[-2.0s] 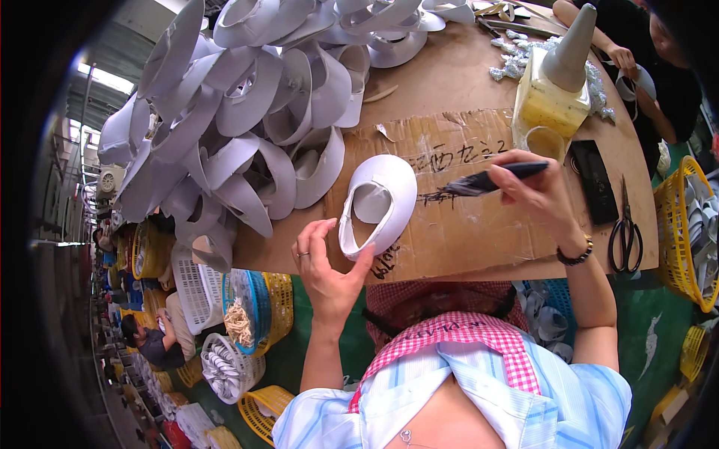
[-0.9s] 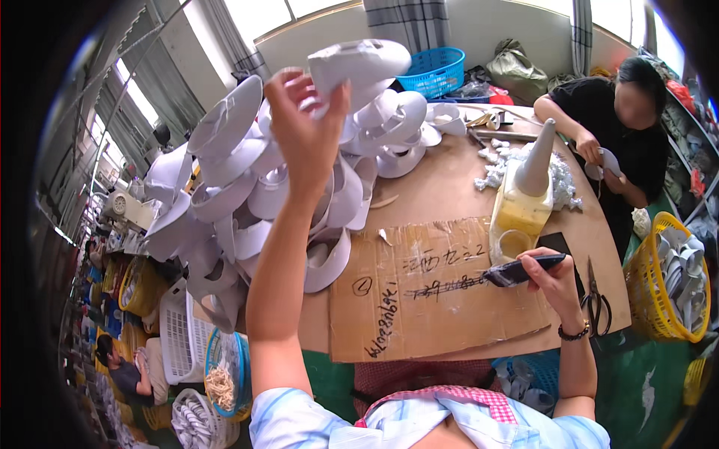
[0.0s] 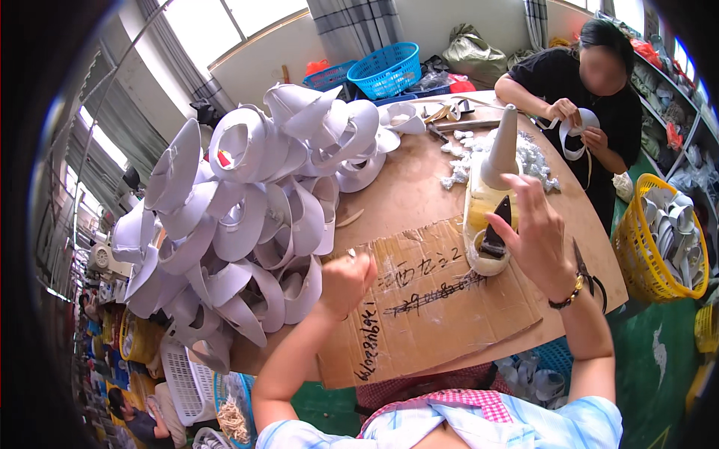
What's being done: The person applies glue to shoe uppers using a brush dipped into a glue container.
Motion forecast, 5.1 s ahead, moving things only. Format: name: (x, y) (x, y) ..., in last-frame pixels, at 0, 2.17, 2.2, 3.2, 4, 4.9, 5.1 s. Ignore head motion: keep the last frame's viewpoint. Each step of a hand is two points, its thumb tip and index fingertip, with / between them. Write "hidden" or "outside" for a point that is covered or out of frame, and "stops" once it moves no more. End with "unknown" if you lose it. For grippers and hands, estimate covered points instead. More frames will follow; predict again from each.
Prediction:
white shoe upper: hidden (405, 316) (406, 316) (401, 316) (421, 281) (405, 306) (371, 315)
black glue brush: (497, 228) (497, 228) (497, 228) (497, 228) (490, 267) (436, 318) (414, 307)
left hand: (366, 260)/(358, 268) (381, 319)/(360, 300) (385, 316)/(362, 297) (364, 319)/(356, 304) (403, 282)/(413, 259) (374, 325)/(387, 293) (347, 339)/(340, 308)
right hand: (485, 213)/(498, 185) (430, 358)/(414, 332) (430, 358)/(414, 333) (439, 355)/(422, 320) (497, 260)/(506, 252) (426, 319)/(427, 313) (407, 311)/(406, 309)

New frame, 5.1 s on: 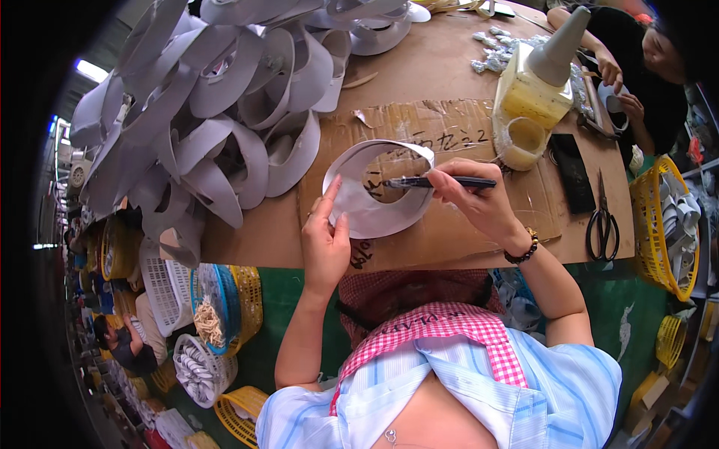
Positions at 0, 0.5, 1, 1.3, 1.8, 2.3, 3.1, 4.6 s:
white shoe upper: (377, 189) (375, 183) (373, 182) (394, 167) (413, 170) (382, 180) (320, 181) (371, 181)
black glue brush: (438, 182) (380, 191) (393, 151) (437, 148) (440, 174) (418, 201) (557, 137) (433, 132)
left hand: (344, 216)/(341, 176) (345, 214)/(326, 173) (346, 212)/(329, 167) (350, 173)/(367, 120) (394, 149)/(421, 120) (337, 176)/(370, 137) (301, 196)/(266, 175) (370, 214)/(364, 198)
right hand: (429, 185)/(426, 184) (382, 203)/(378, 192) (383, 158)/(390, 147) (428, 152)/(427, 144) (431, 177)/(435, 170) (413, 207)/(409, 195) (547, 127)/(544, 133) (414, 117)/(421, 129)

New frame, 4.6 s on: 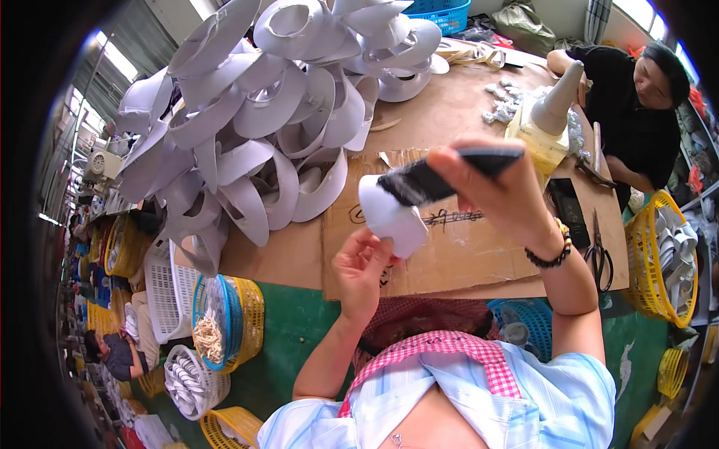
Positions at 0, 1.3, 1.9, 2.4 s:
white shoe upper: (392, 213) (371, 239) (383, 231) outside
black glue brush: (447, 174) (524, 209) (551, 167) (526, 174)
left hand: (388, 243)/(384, 229) (329, 269)/(338, 258) (342, 246)/(344, 233) outside
right hand: (434, 161)/(438, 171) (525, 210)/(525, 204) (542, 163)/(547, 168) (518, 169)/(531, 164)

